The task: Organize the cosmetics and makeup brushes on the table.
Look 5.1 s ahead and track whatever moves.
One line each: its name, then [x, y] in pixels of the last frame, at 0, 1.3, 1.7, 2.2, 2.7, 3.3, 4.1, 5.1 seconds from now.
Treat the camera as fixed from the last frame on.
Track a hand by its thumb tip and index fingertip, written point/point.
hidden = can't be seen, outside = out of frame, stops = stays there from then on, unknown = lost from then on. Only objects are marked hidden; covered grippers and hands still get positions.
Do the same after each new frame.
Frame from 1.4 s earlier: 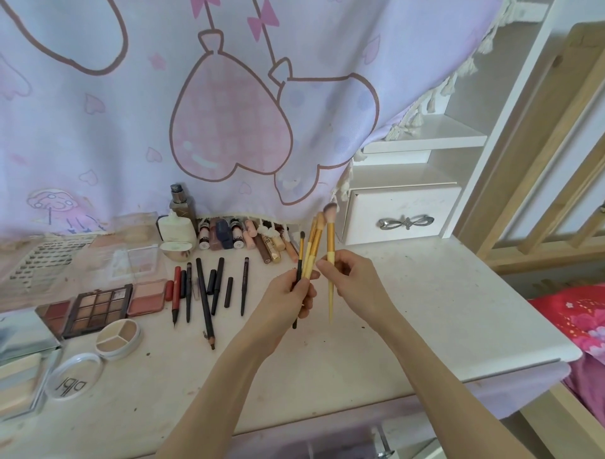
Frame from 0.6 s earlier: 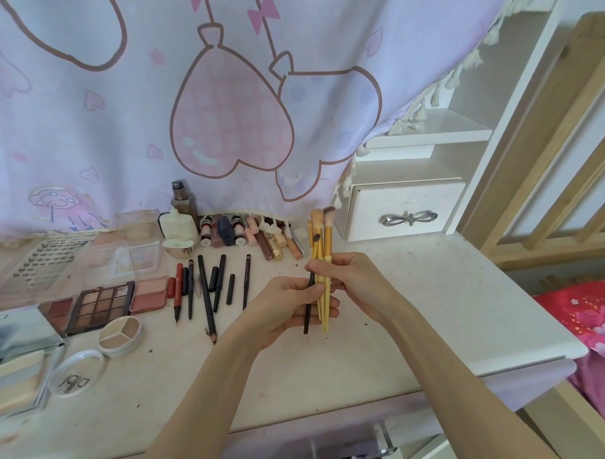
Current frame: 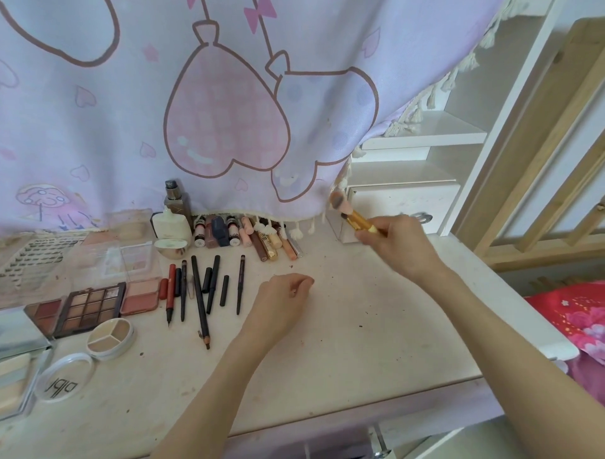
bunch of makeup brushes: [364, 225] [389, 185] [379, 182] [381, 178] [383, 174] [383, 173] [380, 167] [380, 167]
left hand: [307, 277]/[316, 277] [314, 303]/[314, 297] [320, 295]/[322, 262] [314, 303]/[314, 297] [315, 301]/[314, 294] [316, 293]/[314, 300] [321, 291]/[321, 269] [315, 303]/[316, 300]
right hand: [357, 232]/[362, 242] [389, 189]/[382, 178] [388, 172]/[379, 165] [384, 177]/[378, 168] [379, 191]/[381, 179] [386, 184]/[382, 173] [370, 208]/[376, 191] [391, 179]/[385, 203]

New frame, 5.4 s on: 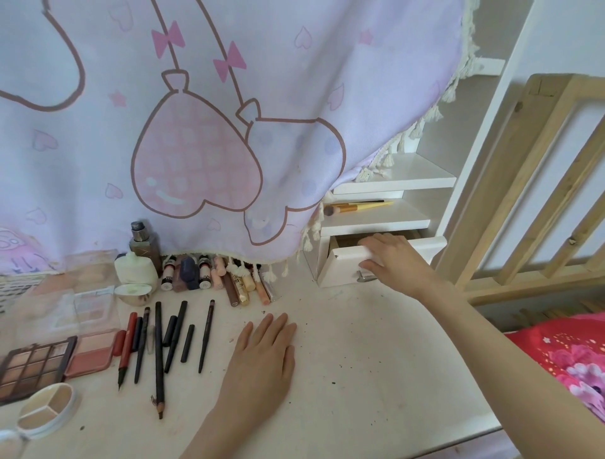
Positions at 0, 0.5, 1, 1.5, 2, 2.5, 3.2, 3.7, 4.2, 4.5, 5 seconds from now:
small white drawer with silver handle: [380, 258] [389, 269] [397, 268] [397, 280] [403, 280] [395, 270] [377, 265] [371, 250] stops
thin yellow makeup brush: hidden hidden hidden [389, 291] [388, 293] [411, 259] [417, 256] [403, 240] [371, 216] [366, 222] [367, 216]
left hand: [288, 356]/[292, 352] [295, 340]/[300, 328] [354, 291]/[351, 278] [361, 324]/[360, 313] [358, 334]/[358, 318] [355, 290]/[353, 279] [339, 255]/[332, 248] [328, 286]/[340, 251] [330, 277]/[336, 254] [328, 282]/[337, 253] [324, 293]/[336, 252]
right hand: [358, 259]/[357, 243] [372, 277]/[364, 261] [386, 264]/[375, 264] [410, 278]/[379, 281] [385, 289]/[381, 294] [405, 259]/[406, 260] [381, 262]/[415, 235] [374, 242]/[399, 223] [373, 223]/[358, 215] [367, 228]/[362, 218] [366, 227]/[364, 216]

